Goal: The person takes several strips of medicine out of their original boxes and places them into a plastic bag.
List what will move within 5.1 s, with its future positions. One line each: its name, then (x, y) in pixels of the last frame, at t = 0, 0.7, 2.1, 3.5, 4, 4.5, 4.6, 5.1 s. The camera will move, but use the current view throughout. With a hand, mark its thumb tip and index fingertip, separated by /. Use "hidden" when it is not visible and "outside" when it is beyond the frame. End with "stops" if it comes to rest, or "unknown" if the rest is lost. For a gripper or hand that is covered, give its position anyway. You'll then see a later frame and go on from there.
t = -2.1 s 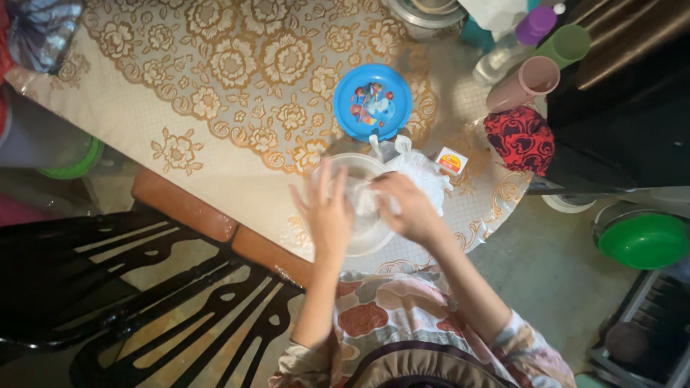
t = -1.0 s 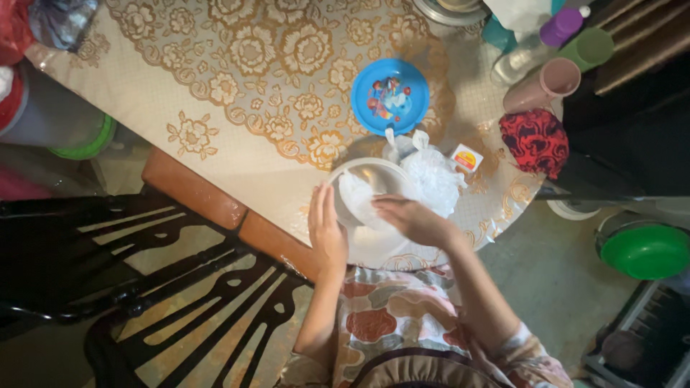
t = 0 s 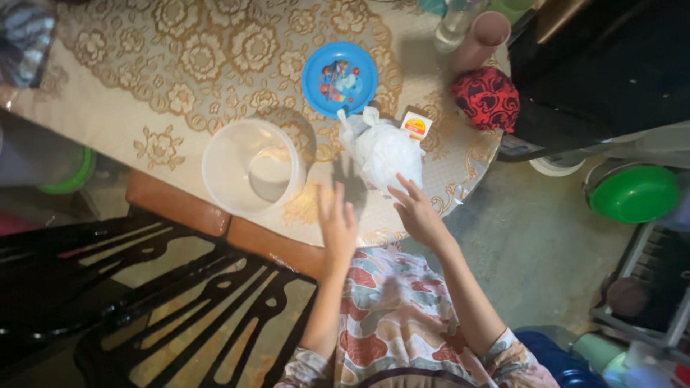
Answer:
thin white plastic bag with handles: (390, 157) (390, 157) (380, 151) (432, 203) (432, 215) (430, 228) (432, 227) (426, 232)
left hand: (349, 204)/(340, 182) (357, 158)/(373, 142) (320, 130)/(319, 126) (444, 175)/(447, 177) (444, 225)/(448, 205) (446, 199)/(447, 195) (449, 211)/(454, 190) (440, 185)/(452, 183)
right hand: (396, 207)/(389, 189) (387, 172)/(393, 153) (417, 160)/(422, 156) (450, 217)/(466, 205) (457, 222)/(451, 222) (464, 250)/(477, 232) (463, 241)/(466, 232) (459, 242)/(459, 237)

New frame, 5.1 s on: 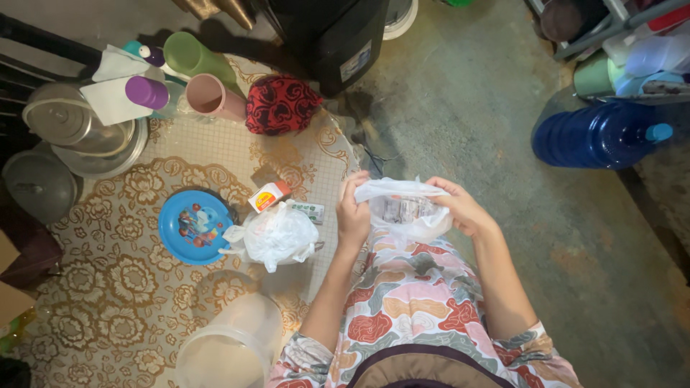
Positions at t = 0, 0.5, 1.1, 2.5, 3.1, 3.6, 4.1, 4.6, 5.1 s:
thin white plastic bag with handles: (405, 208) (413, 214) (387, 179) (388, 184) (388, 196) (383, 201) (381, 200) (400, 203) (414, 204)
silver medicine blister strip with clear sleeve: hidden hidden (385, 197) (406, 187) (391, 187) (390, 184) (387, 182) (411, 187) (425, 191)
left hand: (363, 194)/(365, 182) (407, 231)/(407, 212) (373, 192)/(372, 180) (384, 199)/(350, 177) (389, 204)/(374, 184) (379, 200)/(374, 185) (371, 200)/(367, 188) (389, 201)/(387, 189) (400, 197)/(400, 186)
right hand: (427, 197)/(423, 193) (431, 185)/(424, 177) (406, 193)/(424, 186) (407, 183)/(406, 171) (403, 178)/(416, 156) (408, 167)/(403, 164) (412, 168)/(415, 150) (432, 179)/(440, 164) (446, 177)/(454, 174)

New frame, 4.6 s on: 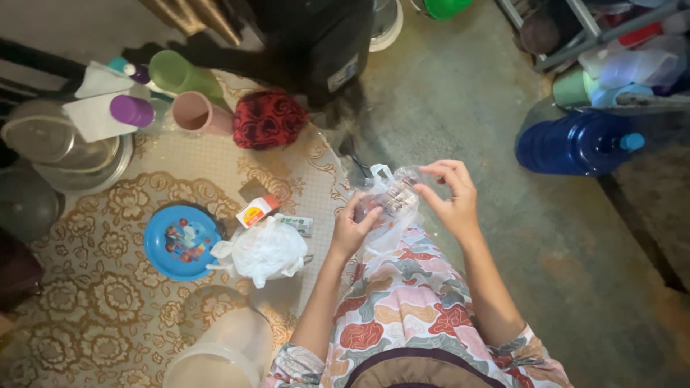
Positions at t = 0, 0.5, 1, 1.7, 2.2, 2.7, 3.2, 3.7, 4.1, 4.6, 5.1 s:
thin white plastic bag with handles: (389, 212) (403, 213) (395, 208) (392, 210) (391, 214) (396, 212) (396, 212) (419, 228) (414, 227) (421, 232) (427, 256)
silver medicine blister strip with clear sleeve: (400, 196) (414, 200) (404, 198) (406, 197) (422, 189) (426, 188) (451, 185) (435, 204) (479, 209) (460, 216) (475, 251)
left hand: (379, 210)/(377, 199) (390, 206)/(389, 196) (383, 204)/(378, 192) (382, 212)/(378, 200) (382, 211)/(377, 198) (387, 213)/(381, 196) (369, 198)/(379, 194) (412, 220)/(407, 205) (410, 217)/(405, 203) (418, 223)/(413, 206) (421, 251)/(416, 229)
right hand: (419, 188)/(426, 173) (432, 186)/(440, 182) (429, 195)/(430, 186) (422, 192)/(428, 176) (447, 174)/(454, 170) (448, 184)/(451, 179) (474, 175)/(481, 169) (451, 191)/(452, 184) (532, 204)/(515, 206) (487, 220)/(511, 178) (496, 255)/(524, 200)

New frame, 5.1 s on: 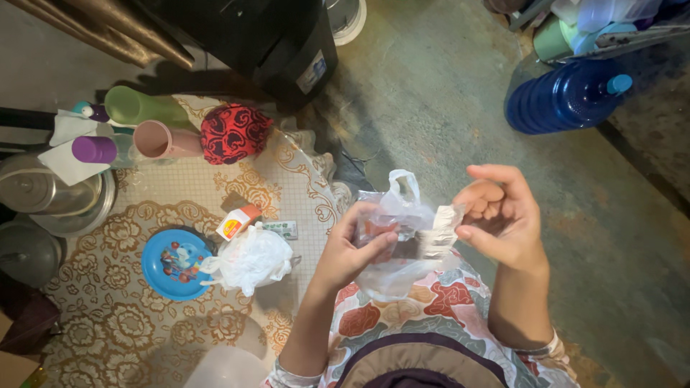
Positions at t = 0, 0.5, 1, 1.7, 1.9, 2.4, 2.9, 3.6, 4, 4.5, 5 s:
thin white plastic bag with handles: (399, 242) (404, 237) (397, 219) (398, 215) (393, 214) (397, 217) (394, 215) (387, 212) (384, 205) (390, 204) (316, 200)
silver medicine blister strip with clear sleeve: (440, 231) (426, 223) (420, 201) (447, 186) (433, 182) (438, 196) (430, 195) (394, 207) (389, 206) (400, 207) (377, 173)
left hand: (392, 238)/(385, 217) (397, 224)/(391, 202) (390, 208)/(385, 187) (400, 210)/(390, 190) (393, 210)/(383, 190) (398, 219)/(386, 195) (392, 215)/(382, 195) (387, 212)/(381, 197) (377, 200)/(374, 190) (383, 206)/(381, 194) (298, 198)/(296, 195)
right hand: (462, 231)/(479, 171) (458, 211)/(472, 157) (444, 194)/(454, 147) (474, 178)/(484, 167) (455, 189)/(460, 174) (456, 183)/(453, 176) (443, 195)/(438, 184) (399, 211)/(399, 201) (401, 202)/(399, 192) (395, 222)/(402, 205) (395, 171)/(408, 158)

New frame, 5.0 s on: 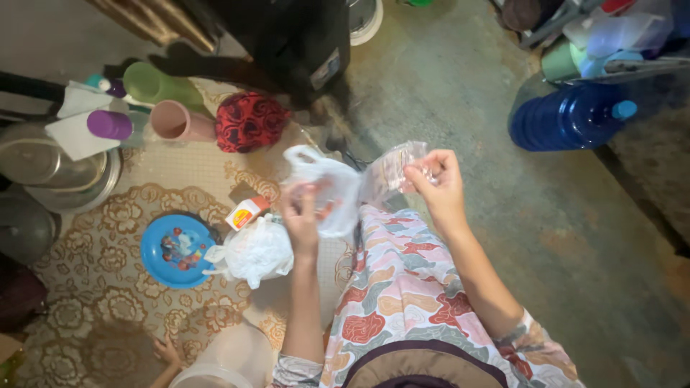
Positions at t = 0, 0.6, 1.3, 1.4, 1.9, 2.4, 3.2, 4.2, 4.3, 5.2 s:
thin white plastic bag with handles: (327, 194) (286, 205) (320, 202) (345, 209) (400, 212) (399, 212) (405, 208) (397, 231) (400, 233) (406, 234)
silver medicine blister strip with clear sleeve: (394, 172) (330, 188) (326, 191) stops
orange and silver medicine strip with clear sleeve: (325, 199) (289, 209) (319, 206) (344, 213) (409, 193) (408, 194) (419, 197) (437, 200) (437, 200) (432, 206)
left hand: (309, 190)/(307, 187) (271, 200)/(269, 196) (310, 197)/(308, 192) (337, 201)/(336, 196) (396, 207)/(389, 195) (391, 201)/(384, 191) (403, 208)/(394, 195) (388, 218)/(383, 200) (389, 221)/(385, 204) (395, 230)/(387, 213)
right hand: (410, 171)/(425, 160) (329, 186)/(324, 171) (360, 158)/(356, 152) (374, 160)/(373, 149) (432, 178)/(432, 172) (438, 195)/(432, 189) (429, 195)/(428, 183) (473, 190)/(468, 190) (464, 197)/(467, 191) (474, 193)/(473, 167)

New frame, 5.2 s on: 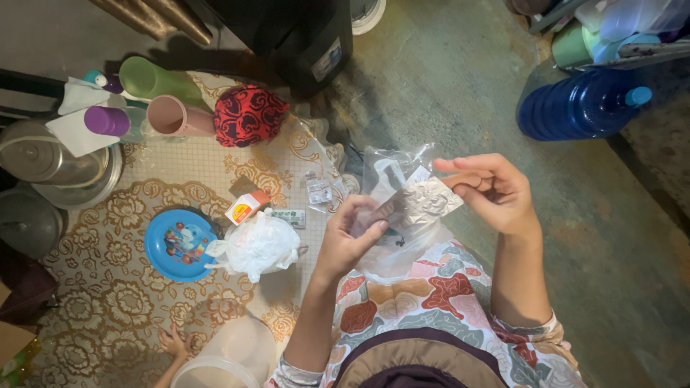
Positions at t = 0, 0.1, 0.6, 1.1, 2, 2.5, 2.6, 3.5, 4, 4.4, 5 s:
thin white plastic bag with handles: (396, 232) (396, 231) (391, 227) (390, 227) (379, 222) (378, 224) (382, 226) (376, 209) (350, 203) (265, 211) (277, 199)
orange and silver medicine strip with clear sleeve: (420, 203) (418, 202) (409, 200) (476, 147) (434, 185) (415, 191) (405, 188) (378, 211) (354, 200) (332, 153) (319, 165)
left hand: (384, 227)/(377, 211) (382, 227)/(375, 211) (376, 224)/(368, 208) (379, 237)/(382, 221) (365, 230)/(373, 213) (360, 230)/(373, 206) (369, 232)/(375, 210) (366, 205)/(370, 194) (343, 206)/(341, 196) (242, 209)/(239, 206) (259, 197)/(257, 194)
right hand: (463, 190)/(461, 163) (459, 191)/(459, 165) (441, 192)/(430, 177) (495, 147)/(504, 138) (455, 172)/(450, 163) (433, 180)/(428, 171) (421, 181)/(420, 168) (391, 213)/(384, 200) (373, 188)/(373, 181) (354, 144)/(355, 138) (326, 178)/(323, 151)

